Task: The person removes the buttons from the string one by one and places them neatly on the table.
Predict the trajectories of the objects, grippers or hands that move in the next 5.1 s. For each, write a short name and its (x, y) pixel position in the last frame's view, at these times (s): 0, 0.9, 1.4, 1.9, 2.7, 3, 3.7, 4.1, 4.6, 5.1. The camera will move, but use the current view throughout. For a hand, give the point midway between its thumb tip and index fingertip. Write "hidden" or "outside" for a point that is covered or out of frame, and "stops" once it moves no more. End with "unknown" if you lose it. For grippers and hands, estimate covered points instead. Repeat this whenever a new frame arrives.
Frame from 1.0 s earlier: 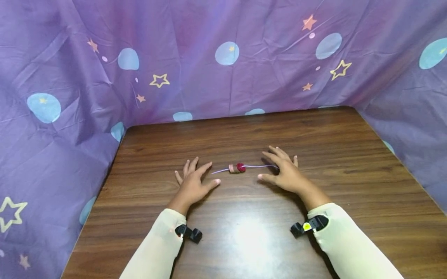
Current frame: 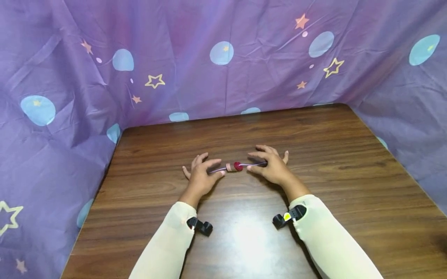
purple string with buttons: (237, 167) (237, 167) (236, 166) (236, 167) (239, 166) (240, 168) (242, 169) (244, 170) (247, 172) (254, 169)
small pink button: (228, 167) (228, 167) (227, 167) (228, 169) (232, 167) (233, 168) (236, 171) (237, 171) (240, 173) (246, 170)
left hand: (229, 166) (231, 168) (230, 168) (230, 169) (234, 167) (235, 167) (238, 168) stops
right hand: (254, 160) (250, 165) (250, 165) (251, 165) (255, 163) (257, 166) (260, 165) (251, 168) (245, 173) (250, 170)

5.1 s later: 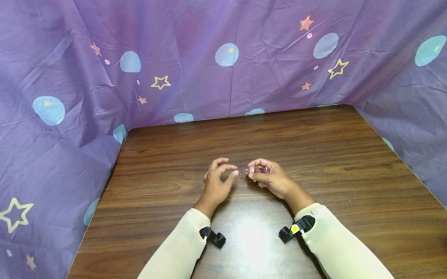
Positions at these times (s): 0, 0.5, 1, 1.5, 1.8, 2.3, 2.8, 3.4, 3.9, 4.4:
small pink button: (251, 170) (254, 176) (253, 173) (250, 174) (249, 175) (247, 176) stops
left hand: (244, 170) (243, 170) (243, 170) (246, 172) (248, 174) (252, 176) (253, 178) stops

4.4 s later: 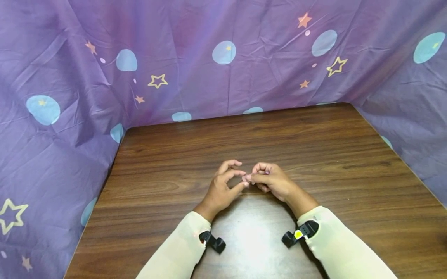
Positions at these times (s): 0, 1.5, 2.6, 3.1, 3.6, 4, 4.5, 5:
small pink button: (245, 178) (245, 178) (231, 169) (223, 166) (220, 166) stops
left hand: (253, 179) (251, 177) (238, 169) (230, 165) (227, 164) stops
right hand: (256, 176) (257, 177) (264, 169) stops

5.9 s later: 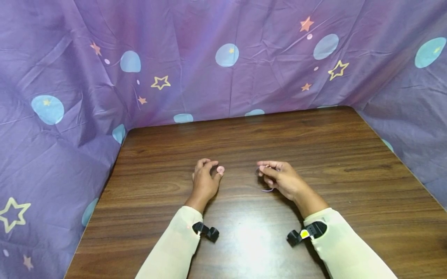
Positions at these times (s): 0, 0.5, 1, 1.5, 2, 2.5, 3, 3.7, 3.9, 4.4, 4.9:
small pink button: (262, 168) (265, 164) (264, 163) (263, 163) (262, 163) (259, 167) (257, 169) (251, 176) (249, 177) stops
left hand: (227, 166) (227, 165) (227, 164) (226, 164) (232, 164) (240, 168) (247, 172) (252, 176) stops
right hand: (263, 166) (268, 164) (269, 162) (268, 164) (268, 165) (265, 168) (264, 170) (258, 176) stops

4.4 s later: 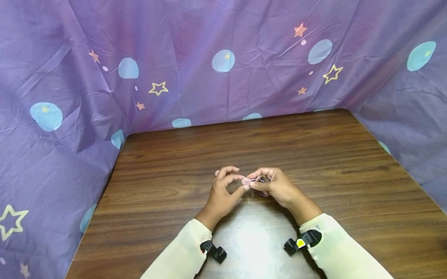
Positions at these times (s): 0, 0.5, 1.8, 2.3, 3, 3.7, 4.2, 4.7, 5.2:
small pink button: (246, 181) (245, 181) (241, 177) (235, 173) (236, 170) (240, 168) stops
left hand: (252, 182) (250, 182) (247, 178) (242, 174) (243, 171) (246, 169) stops
right hand: (254, 181) (255, 178) (263, 174) stops

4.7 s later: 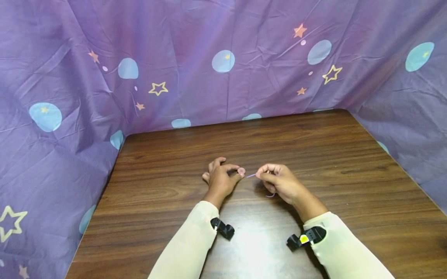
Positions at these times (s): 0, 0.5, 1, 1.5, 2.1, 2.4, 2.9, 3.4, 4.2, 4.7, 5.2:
purple string with buttons: (258, 176) (258, 175) (258, 175) (263, 172) (265, 170) (265, 170) (267, 169) (266, 171) stops
left hand: (247, 170) (248, 169) (248, 169) (247, 169) (246, 168) (246, 166) (243, 164) (239, 163) (247, 165) (257, 168) (260, 170)
right hand: (263, 175) (263, 174) (263, 174) (265, 171) (265, 166) (264, 166) (267, 166) (267, 167) (263, 171) stops

